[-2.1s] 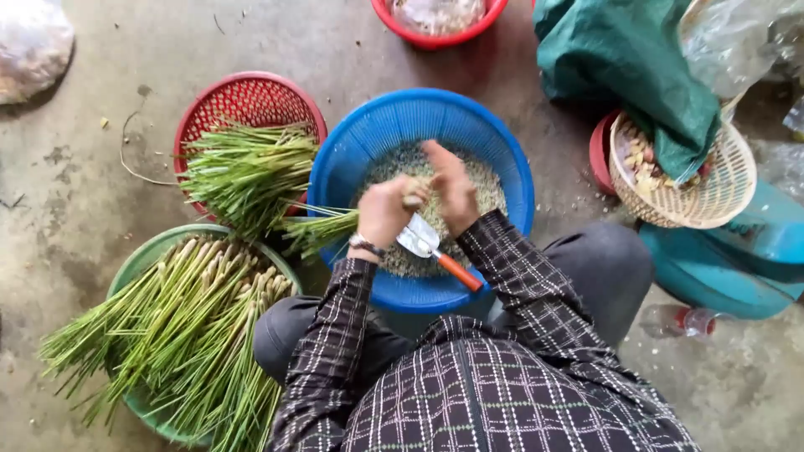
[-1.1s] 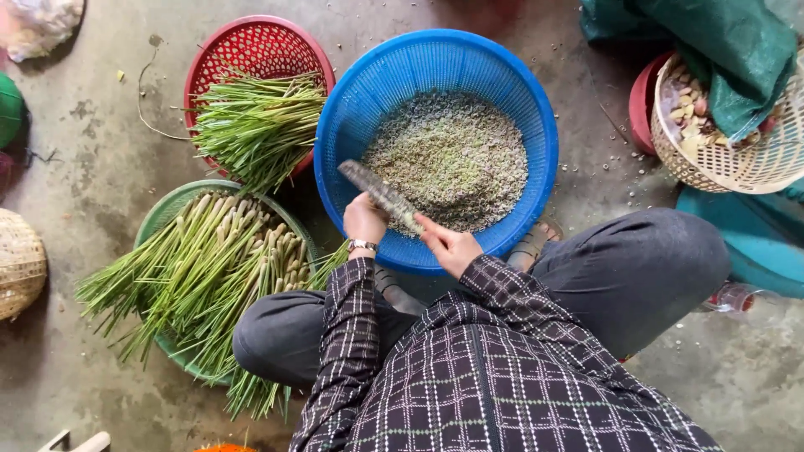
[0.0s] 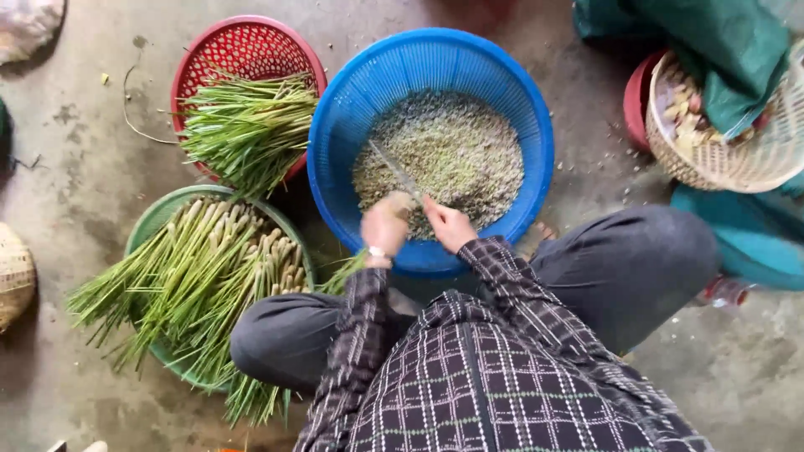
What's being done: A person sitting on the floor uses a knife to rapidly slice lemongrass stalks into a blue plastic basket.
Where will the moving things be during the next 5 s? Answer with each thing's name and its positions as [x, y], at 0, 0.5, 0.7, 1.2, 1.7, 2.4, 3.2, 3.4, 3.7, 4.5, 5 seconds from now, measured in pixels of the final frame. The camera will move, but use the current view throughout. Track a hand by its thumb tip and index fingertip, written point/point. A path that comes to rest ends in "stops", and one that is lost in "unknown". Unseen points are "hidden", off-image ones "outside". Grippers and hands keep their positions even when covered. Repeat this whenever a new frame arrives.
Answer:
knife with orange handle: [404, 180] [386, 193] [384, 197] [403, 187] [388, 190] [402, 191] [414, 190] [407, 176] [382, 205] [394, 192] [393, 189]
small bunch of lemongrass stalks: [353, 265] [337, 262] [339, 261] [363, 197] [375, 210] [364, 194] [366, 237] [321, 255] [321, 250] [329, 256] [340, 265]
left hand: [403, 215]/[407, 205] [380, 216]/[386, 209] [380, 209]/[378, 209] [373, 207]/[373, 202] [391, 221]/[390, 219] [391, 209]/[387, 209] [370, 186]/[369, 177] [373, 193]/[368, 176] [360, 201]/[359, 203] [377, 205]/[379, 205] [392, 218]/[394, 216]
right hand: [427, 210]/[423, 204] [414, 221]/[408, 210] [415, 224]/[410, 216] [428, 216]/[421, 207] [412, 219]/[407, 213] [423, 217]/[417, 206] [428, 212]/[429, 201] [431, 209]/[426, 196] [413, 235]/[408, 214] [422, 223]/[418, 218] [415, 218]/[412, 215]

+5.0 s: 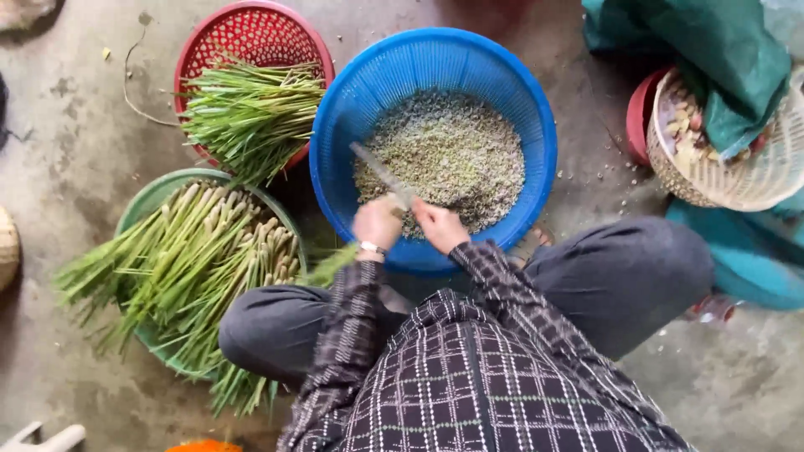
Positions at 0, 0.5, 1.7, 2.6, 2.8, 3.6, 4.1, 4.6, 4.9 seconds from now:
knife with orange handle: [394, 183] [395, 197] [401, 155] [409, 164] [390, 193] [384, 177] [387, 189] [399, 179] [397, 177]
small bunch of lemongrass stalks: [340, 259] [319, 254] [348, 258] [324, 249] [329, 247] [337, 251] [364, 192] [390, 199] [392, 201]
left hand: [394, 212]/[395, 211] [349, 192]/[353, 189] [404, 215]/[403, 209] [386, 204]/[381, 189] [384, 206]/[378, 202] [394, 219]/[389, 216] [370, 195]/[373, 198] [392, 209]/[396, 207] [395, 207]/[398, 207]
right hand: [416, 213]/[413, 210] [421, 226]/[419, 219] [395, 205]/[410, 177] [434, 202]/[428, 188] [417, 220]/[413, 208] [411, 215]/[405, 210] [418, 222]/[414, 211] [422, 210]/[417, 202] [422, 208]/[417, 201]

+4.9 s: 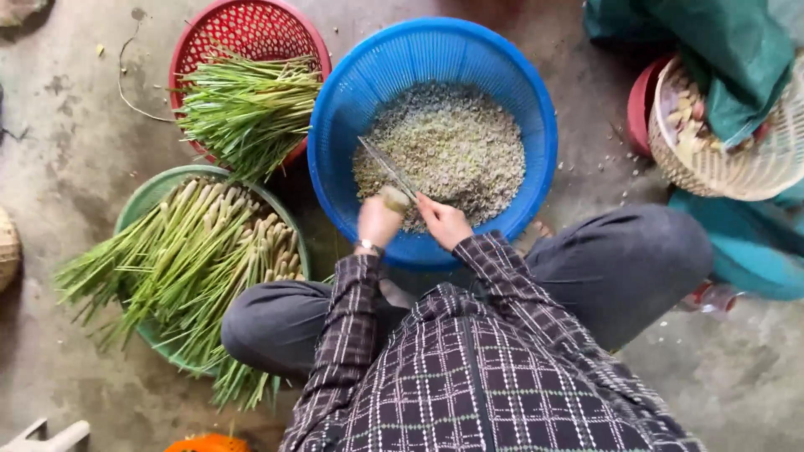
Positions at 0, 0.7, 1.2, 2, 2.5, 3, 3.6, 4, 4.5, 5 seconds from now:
knife with orange handle: [397, 176] [400, 184] [402, 189] [385, 199] [385, 197] [385, 186] [380, 190] [409, 169] [385, 164] [387, 185]
small bunch of lemongrass stalks: [392, 200] [335, 249] [315, 244] [323, 243] [330, 257] [342, 265] [332, 273] [348, 262] [331, 270] [330, 250]
left hand: [395, 205]/[397, 205] [382, 206]/[387, 201] [354, 190]/[358, 189] [358, 194]/[361, 194] [358, 186]/[364, 192] [386, 216]/[387, 212] [377, 205]/[377, 205] [403, 227]/[405, 221] [414, 246]/[415, 238] [378, 205]/[377, 194]
right hand: [422, 207]/[417, 199] [426, 212]/[421, 203] [428, 222]/[425, 211] [416, 227]/[413, 217] [416, 231]/[412, 215] [412, 214]/[406, 202] [412, 218]/[405, 204] [423, 194]/[424, 198] [399, 222]/[407, 183] [416, 221]/[412, 206]

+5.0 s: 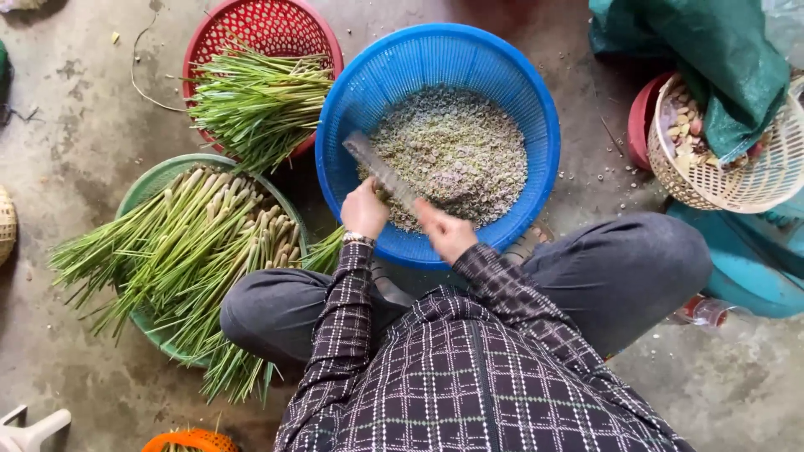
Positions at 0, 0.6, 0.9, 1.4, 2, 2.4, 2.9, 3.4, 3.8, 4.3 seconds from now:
small bunch of lemongrass stalks: [332, 245] [349, 256] [332, 253] [352, 254] [363, 184] [364, 186] [389, 204] [320, 236] [338, 238] [317, 236]
left hand: [382, 203]/[381, 192] [401, 228]/[403, 220] [377, 199]/[379, 196] [398, 222]/[398, 219] [378, 195]/[380, 194] [369, 192]/[371, 193] [393, 213]/[396, 215] [364, 199]/[369, 196] [393, 210]/[396, 209] [358, 201]/[360, 200]
right hand: [420, 220]/[416, 204] [420, 203]/[419, 203] [424, 226]/[420, 214] [420, 207]/[416, 208] [420, 216]/[416, 211] [412, 222]/[408, 211] [416, 214]/[412, 204] [419, 219]/[417, 209] [429, 208]/[426, 203] [417, 218]/[415, 212]

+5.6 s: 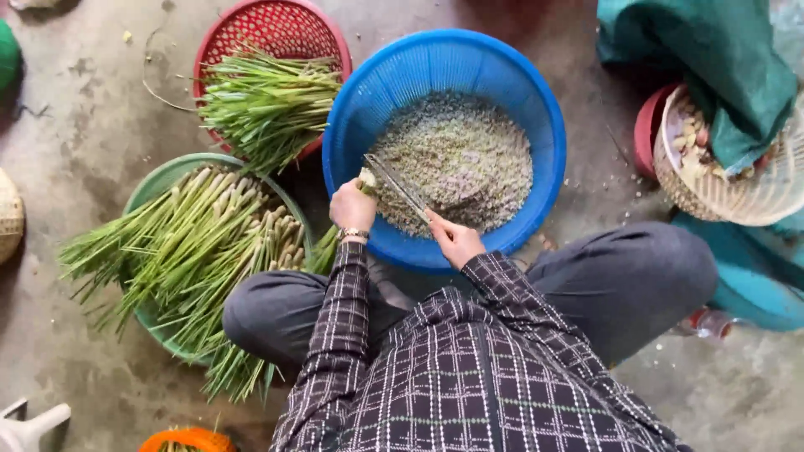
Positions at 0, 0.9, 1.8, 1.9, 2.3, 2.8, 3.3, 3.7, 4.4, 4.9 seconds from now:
knife with orange handle: [407, 193] [384, 207] [423, 153] [425, 150] [387, 171] [396, 195] [394, 191] [395, 199] [409, 186] [413, 188]
small bunch of lemongrass stalks: [328, 245] [360, 201] [367, 252] [372, 260] [388, 261] [340, 254] [348, 259] [340, 257] [344, 264] [339, 264]
left hand: [368, 194]/[367, 190] [362, 203]/[362, 203] [428, 227]/[421, 219] [433, 235]/[426, 223] [429, 262]/[439, 257] [391, 218]/[389, 217] [399, 222]/[394, 223] [384, 209]/[382, 209] [390, 207]/[388, 211] [385, 201]/[387, 205]
right hand: [433, 225]/[428, 211] [410, 235]/[408, 224] [415, 208]/[434, 182] [415, 210]/[435, 177] [404, 223]/[410, 190] [426, 229]/[420, 215] [421, 225]/[416, 211] [425, 230]/[421, 217] [425, 221]/[430, 205] [434, 227]/[437, 226]

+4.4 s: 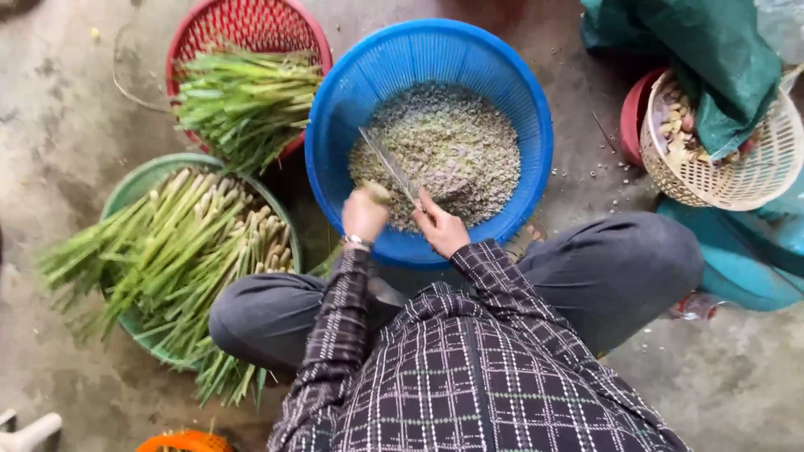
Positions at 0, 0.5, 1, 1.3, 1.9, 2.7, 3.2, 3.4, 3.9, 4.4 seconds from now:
knife with orange handle: [400, 176] [404, 177] [382, 198] [381, 200] [383, 201] [386, 186] [395, 173] [393, 175] [416, 174] [463, 187]
small bunch of lemongrass stalks: [334, 255] [328, 255] [361, 197] [359, 196] [356, 197] [328, 261] [343, 261] [312, 239] [207, 160] [205, 133]
left hand: [381, 196]/[378, 200] [375, 191]/[377, 194] [373, 205]/[363, 198] [369, 197]/[360, 194] [363, 197]/[359, 195] [376, 199]/[382, 202] [407, 222]/[412, 216] [367, 194]/[364, 188] [319, 140]/[314, 135] [331, 100]/[320, 96]
right hand: [416, 212]/[421, 195] [426, 217]/[428, 216] [416, 233]/[414, 237] [413, 232]/[415, 237] [418, 232]/[418, 239] [415, 223]/[416, 231] [417, 207]/[413, 209] [416, 205]/[416, 221] [417, 221]/[432, 223] [455, 207]/[451, 217]

